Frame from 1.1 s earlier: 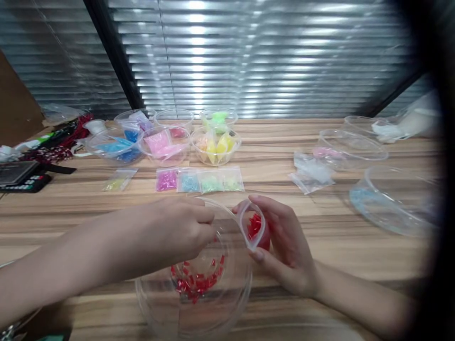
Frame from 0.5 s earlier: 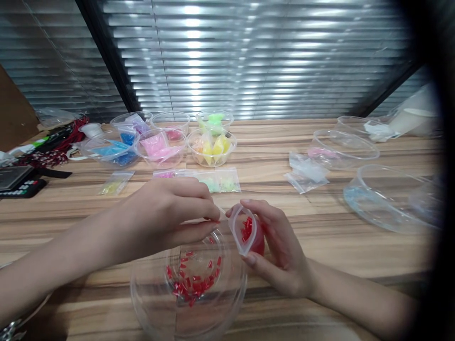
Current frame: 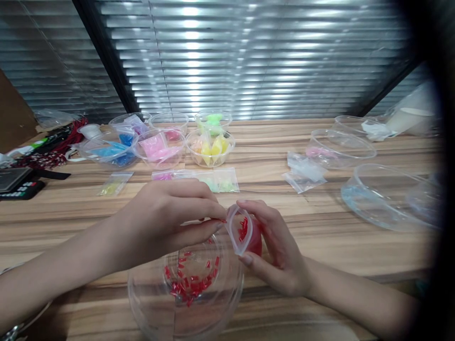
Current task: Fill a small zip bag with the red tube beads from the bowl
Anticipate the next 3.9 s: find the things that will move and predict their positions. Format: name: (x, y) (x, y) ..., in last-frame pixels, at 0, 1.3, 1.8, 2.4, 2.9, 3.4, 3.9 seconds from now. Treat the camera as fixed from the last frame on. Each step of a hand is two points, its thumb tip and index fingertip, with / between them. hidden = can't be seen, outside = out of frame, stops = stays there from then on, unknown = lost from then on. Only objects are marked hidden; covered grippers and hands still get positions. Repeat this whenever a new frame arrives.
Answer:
small zip bag of red beads: (245, 233) (245, 237) (242, 260) (242, 259) (243, 250) (249, 255) (249, 254)
clear plastic bowl of red tube beads: (186, 273) (186, 273) (180, 273) (175, 274) (181, 277) stops
left hand: (217, 224)/(227, 223) (180, 227)/(184, 231) unknown
right hand: (237, 258)/(241, 204) (239, 269)/(240, 211) (237, 286)/(230, 234) (235, 288)/(229, 235) (240, 277)/(238, 220) (242, 283)/(238, 221) (241, 281)/(238, 220)

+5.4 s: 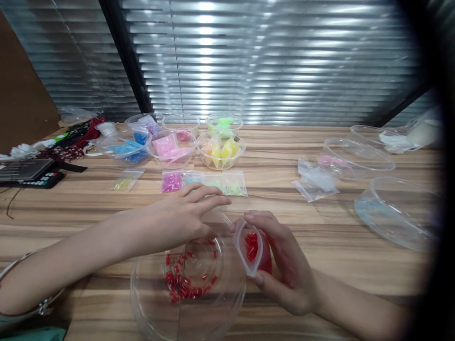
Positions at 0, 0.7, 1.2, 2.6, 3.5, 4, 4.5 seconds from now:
small zip bag of red beads: (253, 249) (252, 249) (251, 247) (252, 248) (258, 256) (263, 241) (260, 247)
left hand: (203, 230)/(225, 234) (210, 231)/(225, 229) (218, 240)/(228, 231) (218, 230)/(225, 237) (242, 247)/(255, 261) (204, 226)/(221, 226) (208, 227)/(217, 228)
right hand: (248, 280)/(248, 221) (248, 276)/(245, 221) (246, 276)/(244, 220) (248, 277)/(245, 220) (248, 279)/(250, 219) (263, 274)/(256, 214) (261, 284)/(252, 218)

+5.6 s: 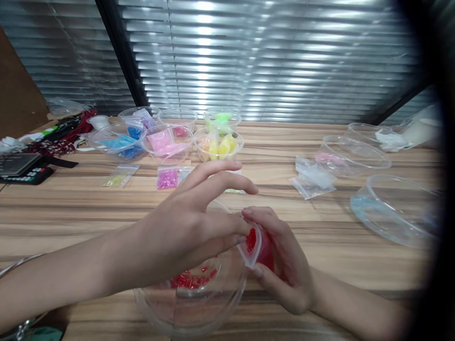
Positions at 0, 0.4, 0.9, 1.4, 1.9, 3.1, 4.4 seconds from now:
small zip bag of red beads: (256, 246) (271, 215) (264, 219) (264, 225) (259, 228) (253, 248) (252, 239)
left hand: (235, 228)/(247, 232) (221, 229)/(213, 242) (210, 240)/(216, 248) (216, 252)/(216, 260) (212, 253)/(212, 268) (238, 237)/(250, 245) (206, 257)/(204, 271)
right hand: (247, 272)/(249, 215) (269, 234)/(269, 195) (260, 236)/(259, 198) (264, 247)/(260, 202) (260, 254)/(254, 205) (242, 269)/(243, 211) (246, 266)/(242, 208)

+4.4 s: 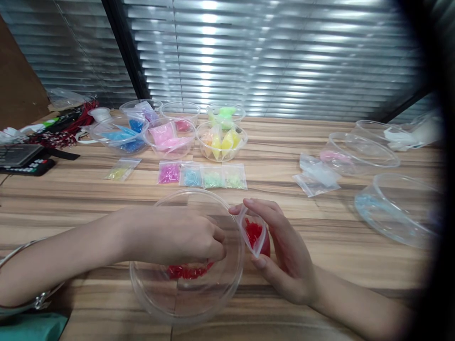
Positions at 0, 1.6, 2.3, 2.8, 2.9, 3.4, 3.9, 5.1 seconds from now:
left hand: (207, 250)/(205, 264) (201, 256)/(198, 273) (206, 254)/(204, 272) (213, 252)/(217, 270) (215, 253)/(221, 271) (238, 235)/(246, 243) (238, 230)/(254, 232) (208, 199)/(210, 201)
right hand: (248, 261)/(246, 203) (247, 265)/(244, 206) (247, 264)/(243, 206) (245, 262)/(242, 206) (246, 264)/(243, 206) (246, 264)/(250, 206) (245, 266)/(246, 207) (254, 270)/(255, 208)

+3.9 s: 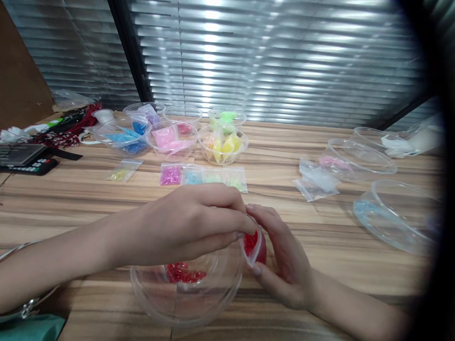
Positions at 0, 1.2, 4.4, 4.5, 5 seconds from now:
left hand: (239, 232)/(255, 235) (209, 202)/(212, 204) (190, 229)/(189, 241) (195, 232)/(192, 244) (206, 219)/(201, 231)
right hand: (246, 268)/(248, 209) (255, 273)/(256, 211) (255, 288)/(252, 221) stops

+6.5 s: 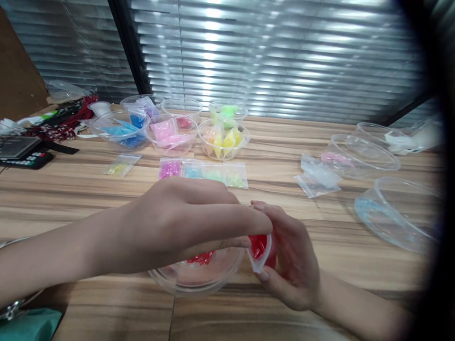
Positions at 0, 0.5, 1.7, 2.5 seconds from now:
small zip bag of red beads: (262, 249) (261, 250) hidden (183, 243)
clear plastic bowl of red tube beads: (196, 240) (196, 240) (194, 237) (194, 297)
left hand: (237, 234)/(258, 240) (239, 237)/(249, 251) (131, 249)/(160, 166) (180, 298)/(196, 197)

